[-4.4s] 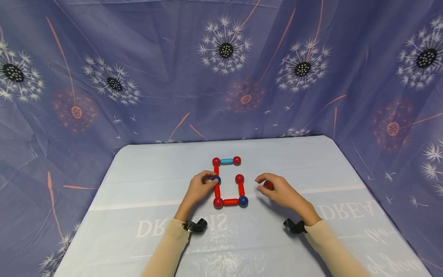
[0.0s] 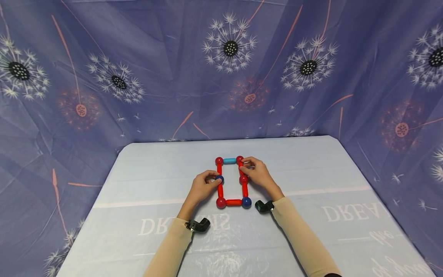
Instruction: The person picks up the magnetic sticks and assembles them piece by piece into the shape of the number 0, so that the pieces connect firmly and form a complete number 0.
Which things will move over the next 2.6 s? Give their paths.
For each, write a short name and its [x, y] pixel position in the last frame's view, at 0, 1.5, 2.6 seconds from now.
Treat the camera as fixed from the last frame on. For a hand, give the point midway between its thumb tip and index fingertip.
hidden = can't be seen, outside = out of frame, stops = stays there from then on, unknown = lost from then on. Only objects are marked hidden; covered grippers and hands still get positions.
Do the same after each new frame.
left hand: [220, 179] [219, 179] [221, 169]

